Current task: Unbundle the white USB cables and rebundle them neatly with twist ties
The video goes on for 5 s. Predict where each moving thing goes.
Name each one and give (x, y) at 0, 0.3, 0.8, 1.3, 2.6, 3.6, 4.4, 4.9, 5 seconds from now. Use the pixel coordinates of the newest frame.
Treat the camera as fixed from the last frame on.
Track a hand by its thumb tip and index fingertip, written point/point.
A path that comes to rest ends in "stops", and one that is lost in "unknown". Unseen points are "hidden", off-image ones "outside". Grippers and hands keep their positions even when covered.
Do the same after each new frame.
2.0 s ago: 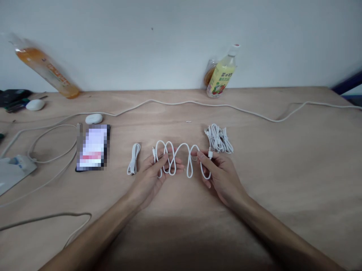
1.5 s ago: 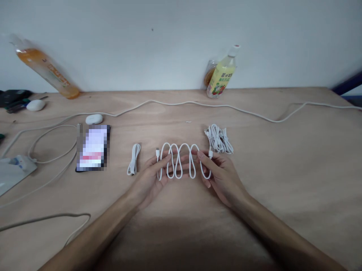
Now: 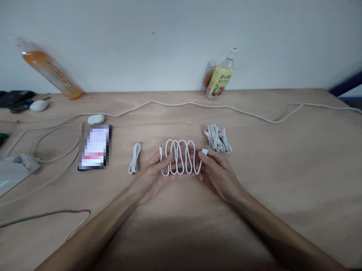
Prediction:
white USB cable: (182, 157) (181, 158) (181, 156) (180, 156) (181, 157) (180, 156) (182, 154) (184, 163) (184, 165)
left hand: (177, 153)/(183, 142) (179, 155)/(185, 144) (178, 154)/(183, 143) (175, 153)/(182, 145) (162, 144)/(181, 142) (167, 151)/(179, 137) (164, 143)/(174, 143) (180, 159)/(187, 158) (181, 160)/(188, 158)
right hand: (196, 152)/(188, 155) (195, 153)/(187, 154) (195, 152)/(187, 154) (196, 152)/(189, 156) (201, 147)/(187, 155) (194, 154)/(185, 151) (195, 153)/(184, 155) (191, 159)/(181, 170) (190, 160)/(180, 172)

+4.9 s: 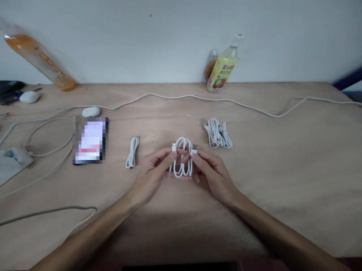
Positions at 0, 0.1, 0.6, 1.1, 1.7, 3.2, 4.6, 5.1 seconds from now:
white USB cable: (183, 157) (183, 159) (183, 159) (183, 160) (181, 160) (191, 160) stops
left hand: (179, 153)/(186, 152) (180, 155)/(187, 152) (182, 157)/(188, 153) (187, 161)/(189, 159) (183, 154)/(184, 160) (186, 154)/(194, 162) stops
right hand: (190, 153)/(179, 164) (190, 155)/(178, 166) (188, 155)/(180, 169) (187, 156)/(185, 173) (190, 155)/(182, 172) (183, 159)/(189, 169) stops

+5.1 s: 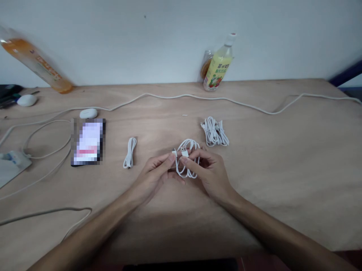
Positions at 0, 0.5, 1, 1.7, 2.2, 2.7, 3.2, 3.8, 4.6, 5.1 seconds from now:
white USB cable: (187, 158) (187, 158) (187, 159) (186, 158) (181, 157) (177, 158) (173, 162) (173, 170) (183, 185) (180, 183)
left hand: (180, 154)/(192, 159) (180, 154)/(192, 159) (180, 154)/(192, 160) (178, 153)/(188, 156) (177, 152)/(181, 150) (180, 153)/(182, 152) (193, 170)/(186, 164) (194, 180)/(191, 161) (189, 192)/(194, 162) (178, 183)/(182, 190)
right hand: (180, 158)/(186, 168) (180, 158)/(186, 168) (181, 158)/(186, 168) (181, 155)/(185, 167) (193, 148)/(191, 161) (188, 152)/(182, 147) (177, 170)/(182, 168) (173, 180)/(181, 176) (181, 173)/(179, 182) (177, 177)/(178, 181)

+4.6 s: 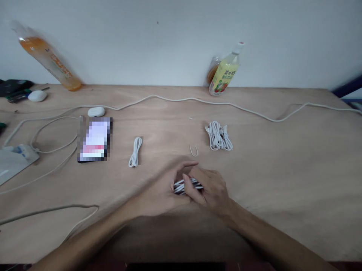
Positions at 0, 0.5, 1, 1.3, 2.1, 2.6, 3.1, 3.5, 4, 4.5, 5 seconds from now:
white USB cable: (187, 186) (184, 184) (188, 177) (180, 179) (190, 176) (187, 173) (186, 173) (188, 173) (186, 169) (189, 171) (186, 169)
left hand: (192, 194)/(199, 164) (182, 184)/(185, 191) (185, 172)/(184, 184) (184, 169)/(175, 187) (186, 174)/(186, 180) (185, 171)/(184, 182) (191, 176)/(190, 170) (190, 173)/(184, 177) (185, 170)/(186, 173) (188, 172)/(185, 176) (185, 169)/(183, 180)
right hand: (186, 174)/(183, 183) (182, 178)/(182, 182) (191, 163)/(194, 181) (185, 169)/(186, 184) (190, 161)/(194, 181) (190, 163)/(189, 177) (192, 157)/(197, 180) (189, 159)/(196, 181) (189, 159)/(196, 176) (191, 160)/(188, 156) (189, 165)/(186, 174)

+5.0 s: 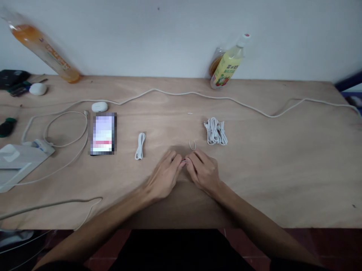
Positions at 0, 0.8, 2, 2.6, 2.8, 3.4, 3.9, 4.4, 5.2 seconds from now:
white USB cable: (185, 161) (182, 167) (186, 169) (187, 166) (188, 169) (187, 168) (188, 164) (187, 167) (187, 160)
left hand: (184, 162)/(183, 170) (182, 165)/(187, 161) (186, 169)/(186, 171) (188, 167)/(184, 177) (186, 168)/(186, 174) (187, 167)/(185, 164) (188, 169)/(187, 169) (188, 170)/(185, 174) (185, 163)/(183, 167)
right hand: (187, 158)/(185, 165) (187, 153)/(193, 172) (189, 156)/(195, 172) (191, 157)/(191, 172) (191, 156)/(192, 173) (188, 154)/(193, 172) (190, 154)/(193, 169) (191, 155)/(195, 172) (200, 146)/(190, 152)

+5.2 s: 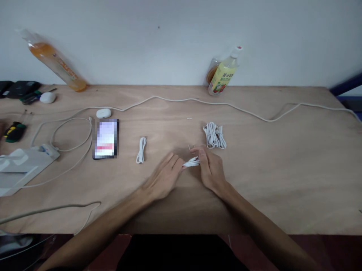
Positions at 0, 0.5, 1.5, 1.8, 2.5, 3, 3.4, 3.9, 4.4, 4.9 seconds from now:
white USB cable: (187, 164) (175, 149) (180, 153) (186, 155) (186, 161) (181, 159) stops
white twist tie: (192, 148) (192, 149) (184, 158) (182, 154) (184, 160) (186, 164) (182, 161) (182, 158) stops
left hand: (185, 167)/(184, 171) (172, 154)/(172, 162) (178, 156)/(178, 165) (185, 159)/(184, 170) (189, 157)/(176, 174) (183, 153)/(172, 171) (181, 152)/(169, 172) (181, 153)/(171, 172) (185, 156)/(183, 156) (183, 158)/(185, 158)
right hand: (199, 149)/(190, 156) (192, 151)/(191, 154) (189, 157)/(187, 161) (189, 158)/(187, 161) (182, 159)/(185, 157) (179, 166)/(181, 160) (182, 162)/(181, 159) (182, 158)/(184, 161) (184, 156)/(184, 160) (184, 154)/(185, 158)

